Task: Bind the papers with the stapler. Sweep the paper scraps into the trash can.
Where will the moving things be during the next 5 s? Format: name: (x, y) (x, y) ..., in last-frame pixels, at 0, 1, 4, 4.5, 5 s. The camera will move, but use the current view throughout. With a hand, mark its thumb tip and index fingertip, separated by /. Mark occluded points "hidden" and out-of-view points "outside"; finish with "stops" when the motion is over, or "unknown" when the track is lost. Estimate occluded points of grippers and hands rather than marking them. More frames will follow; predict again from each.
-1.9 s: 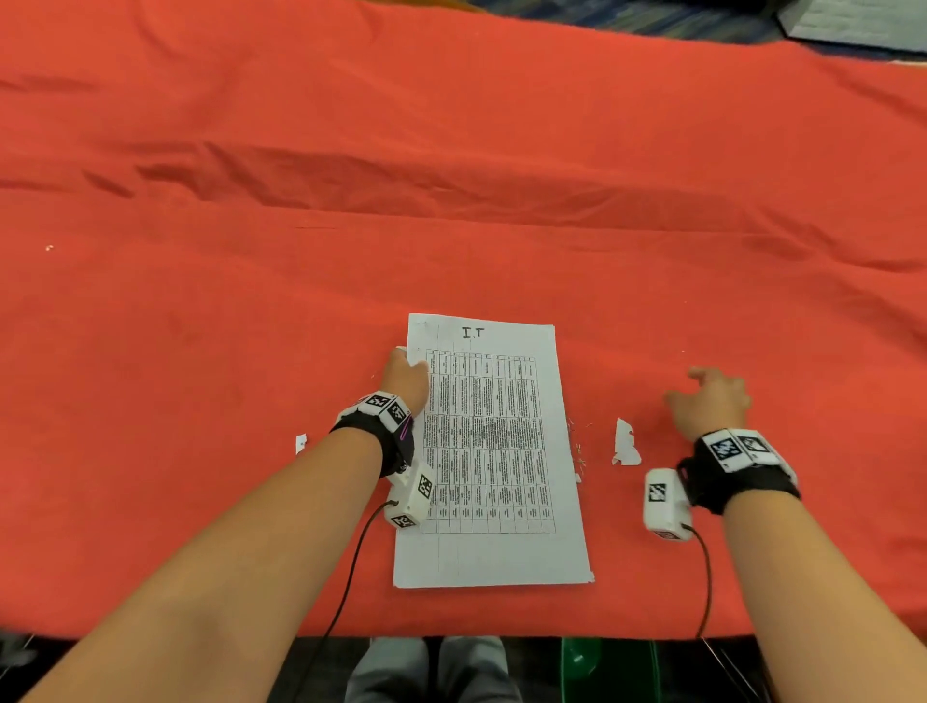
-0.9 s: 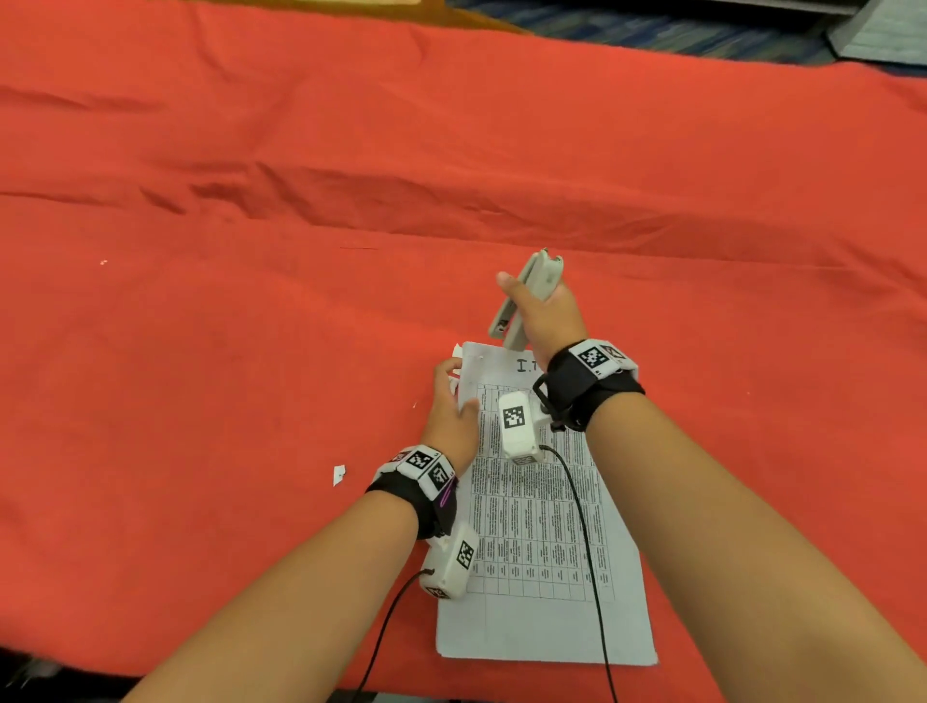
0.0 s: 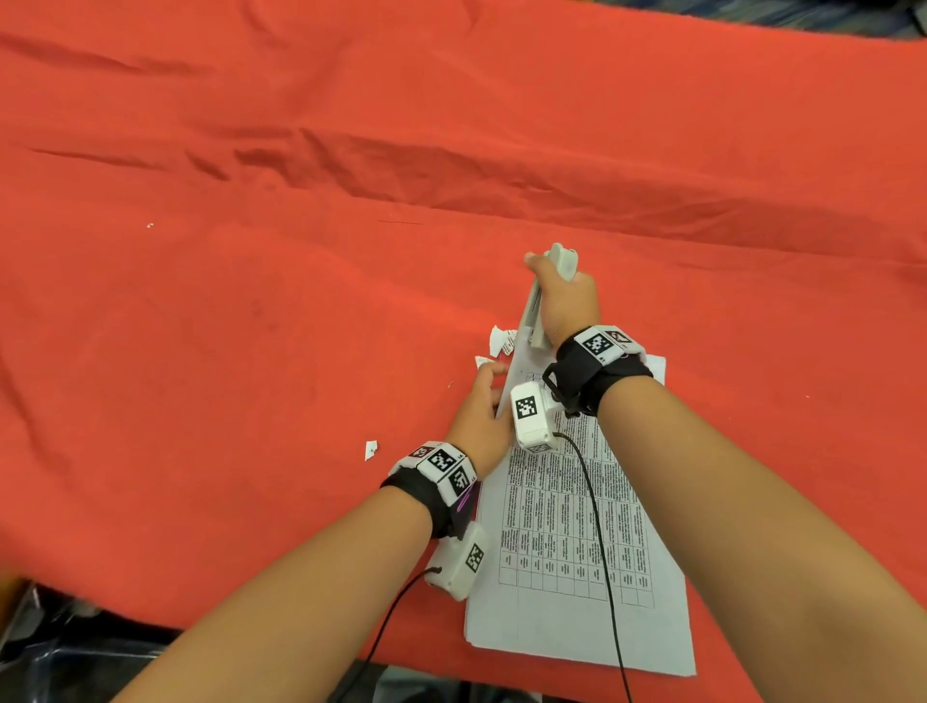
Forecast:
stack of printed papers: (577, 500) (491, 400) (302, 404) stops
light gray stapler: (550, 287) (771, 298) (822, 486) stops
green plastic trash can: outside outside hidden (520, 680) (521, 691)
left hand: (522, 407)/(520, 375) (403, 429)/(417, 416) unknown
right hand: (527, 255)/(544, 284) (753, 287)/(777, 276) unknown

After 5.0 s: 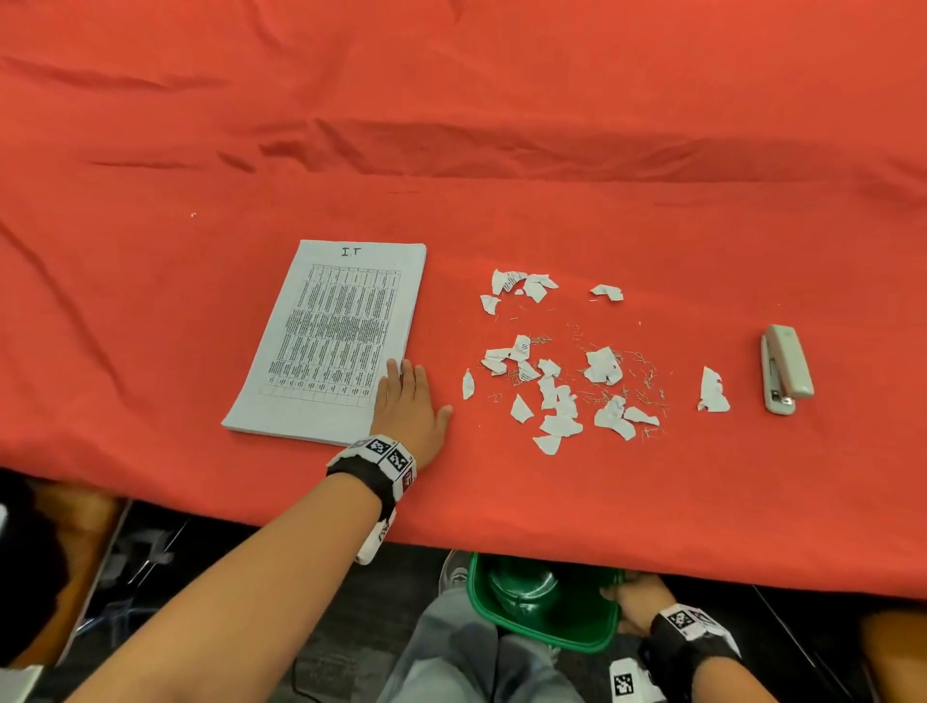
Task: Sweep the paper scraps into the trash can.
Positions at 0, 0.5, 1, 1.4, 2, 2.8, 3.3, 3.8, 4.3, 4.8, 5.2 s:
green plastic trash can: (545, 599) (550, 597) (557, 606) (577, 625) (567, 607) (570, 606) (598, 625) (575, 608) (589, 610) (592, 611) (612, 620)
white paper scraps: (558, 365) (555, 370) (572, 377) (589, 390) (581, 385) (616, 420) (622, 380) (614, 378) (640, 494) (633, 493) (594, 329)
left hand: (447, 403)/(416, 363) (491, 432)/(486, 383) (540, 461)/(534, 407) (587, 628)/(605, 576) (549, 414)/(538, 365) (578, 452)/(553, 391) (631, 636)/(650, 598) (616, 407)/(600, 356) (640, 468)/(649, 446) (650, 460)/(657, 405) (650, 627)/(678, 577)
right hand: (601, 600)/(602, 594) (604, 606)/(609, 600) (620, 611)/(613, 597) (629, 631)/(621, 615) (634, 616)/(627, 600) (636, 612)/(630, 602) (647, 604)/(644, 592) (647, 617)/(640, 600) (657, 618)/(652, 599) (667, 622)/(656, 603) (670, 618)/(659, 600)

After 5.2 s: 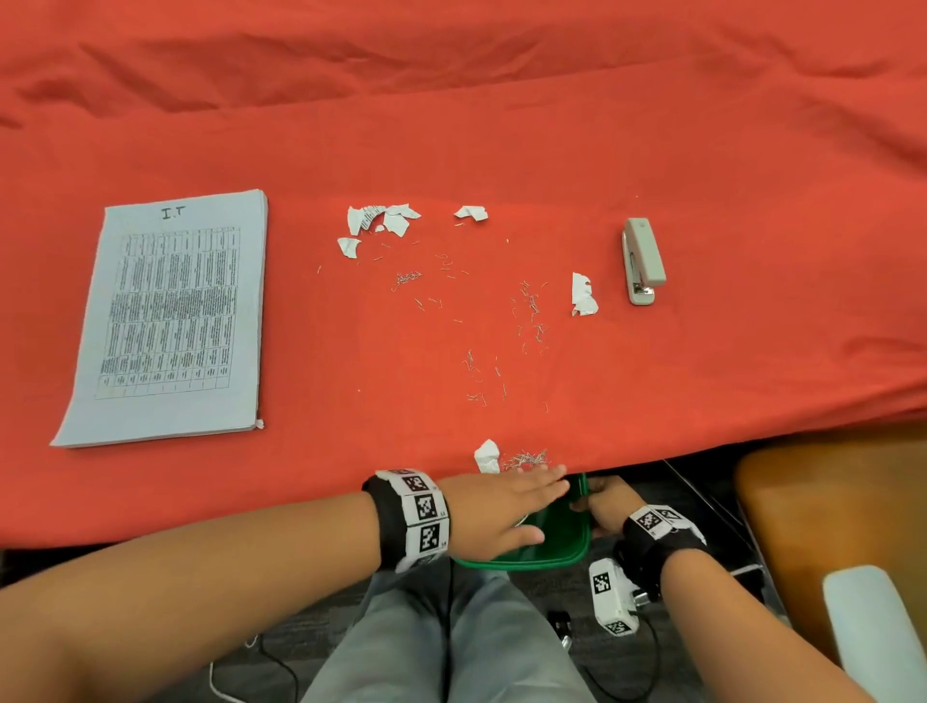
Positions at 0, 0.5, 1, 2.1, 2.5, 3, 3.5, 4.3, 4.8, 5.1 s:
green plastic trash can: (530, 525) (510, 519) (513, 518) (538, 535) (520, 522) (528, 524) (526, 518) (522, 526) (521, 520) (533, 543)
white paper scraps: (435, 254) (430, 255) (403, 231) (403, 231) (422, 231) (423, 234) (394, 224) stops
left hand: (539, 528)/(563, 476) (519, 448)/(518, 384) (524, 433)/(517, 374) (568, 510)/(584, 457) (564, 319)/(570, 270) (548, 473)/(566, 407) (540, 323)/(530, 276) (560, 478)/(574, 418) (543, 589)/(570, 533) (574, 518)/(596, 461)

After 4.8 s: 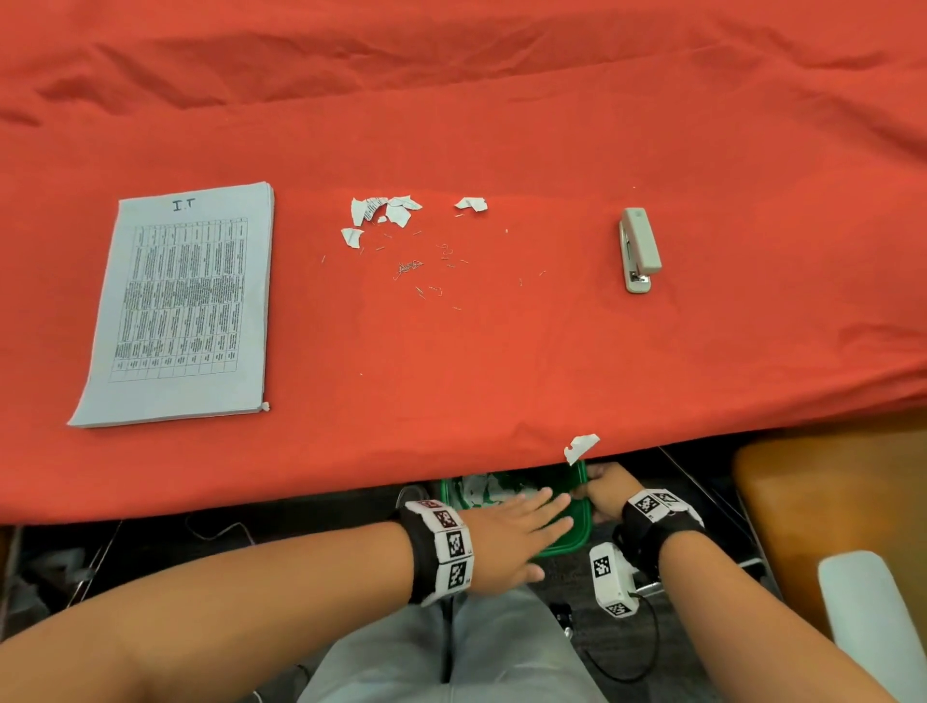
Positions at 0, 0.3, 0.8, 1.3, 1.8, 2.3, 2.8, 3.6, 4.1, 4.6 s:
green plastic trash can: (519, 504) (531, 527) (505, 518) (474, 525) (456, 529) (462, 518) (460, 515) (465, 512) (459, 512) (455, 516)
white paper scraps: (394, 216) (394, 218) (392, 215) (392, 215) (392, 215) (392, 215) (385, 216) (362, 221) (433, 375) (455, 376)
left hand: (538, 566)/(564, 514) (568, 498)/(591, 444) (428, 515)/(415, 512) (409, 507)/(415, 501) (392, 506)/(400, 489) (395, 497)/(388, 511) (396, 488)/(390, 489) (394, 495)/(391, 487) (395, 494)/(377, 502) (393, 496)/(378, 499)
right hand: (577, 501)/(567, 494) (579, 492)/(573, 492) (563, 508)/(553, 497) (532, 502)/(530, 507) (535, 285)/(553, 244) (435, 446)/(430, 383) (438, 254)/(447, 214) (367, 223)/(350, 193) (445, 378)/(420, 372) (346, 285)/(318, 263)

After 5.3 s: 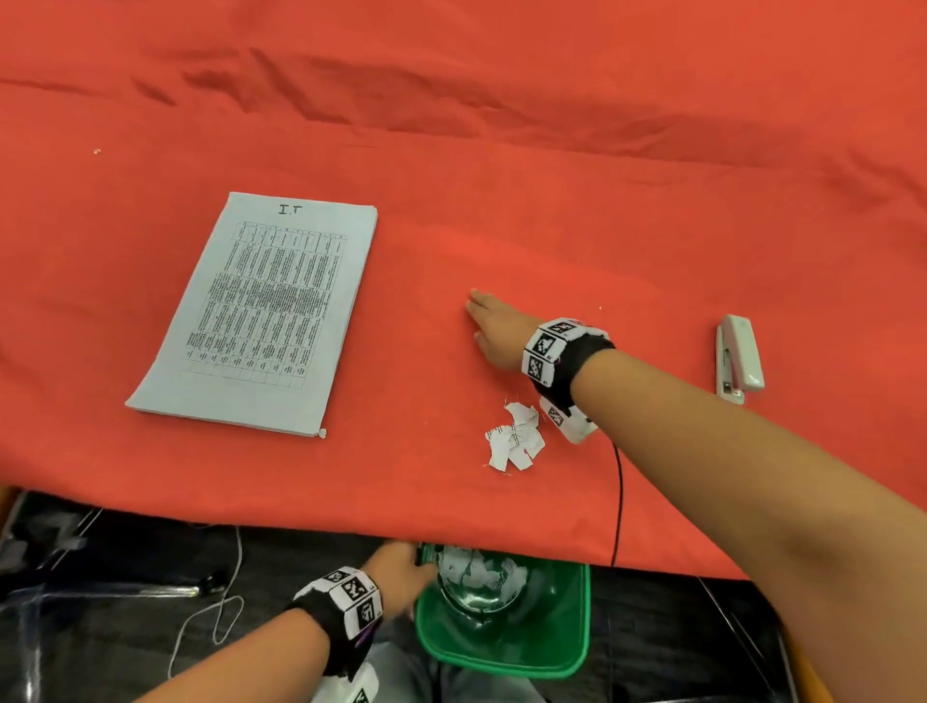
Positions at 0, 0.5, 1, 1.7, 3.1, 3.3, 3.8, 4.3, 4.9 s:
white paper scraps: (514, 438) (514, 438) (507, 494) (510, 567) (498, 588) (499, 582) (478, 577) (491, 585) (493, 586)
left hand: (436, 564)/(426, 572) (445, 564)/(433, 578) (444, 562)/(439, 561) (443, 570)/(435, 568) (450, 564)/(445, 566) (450, 568)/(437, 570) stops
right hand: (480, 334)/(469, 299) (518, 348)/(513, 310) (514, 533)/(499, 461) (530, 605)/(506, 526) (541, 648)/(507, 566) (515, 500)/(503, 434) (538, 647)/(544, 616) (519, 476)/(517, 408) (531, 548)/(519, 469)

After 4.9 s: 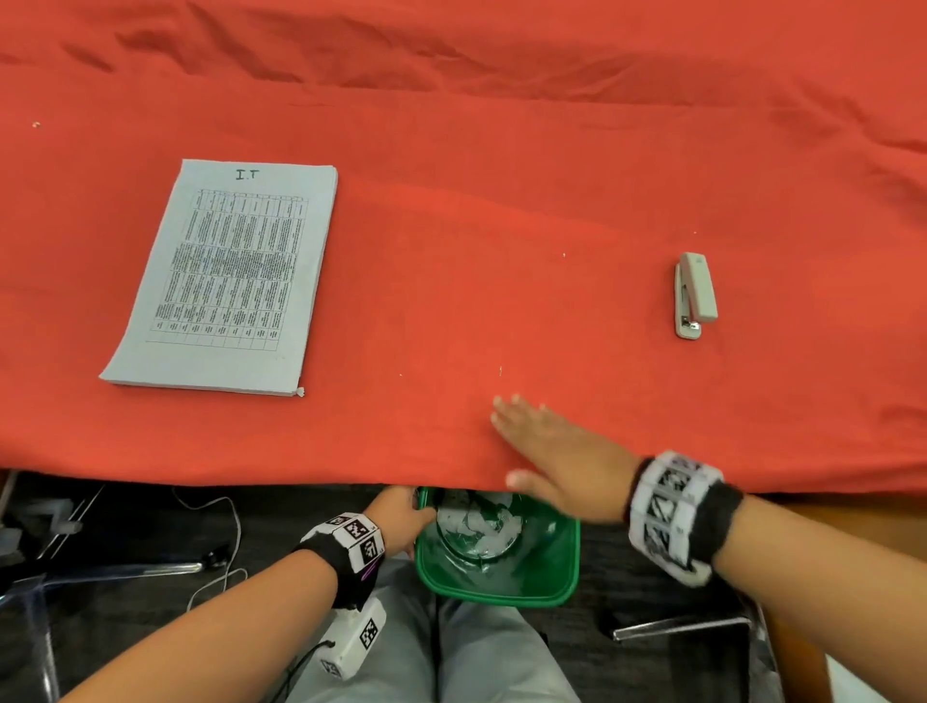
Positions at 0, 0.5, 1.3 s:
right hand: (503, 474)/(490, 406) (521, 515)/(511, 439) (552, 274)/(563, 242)

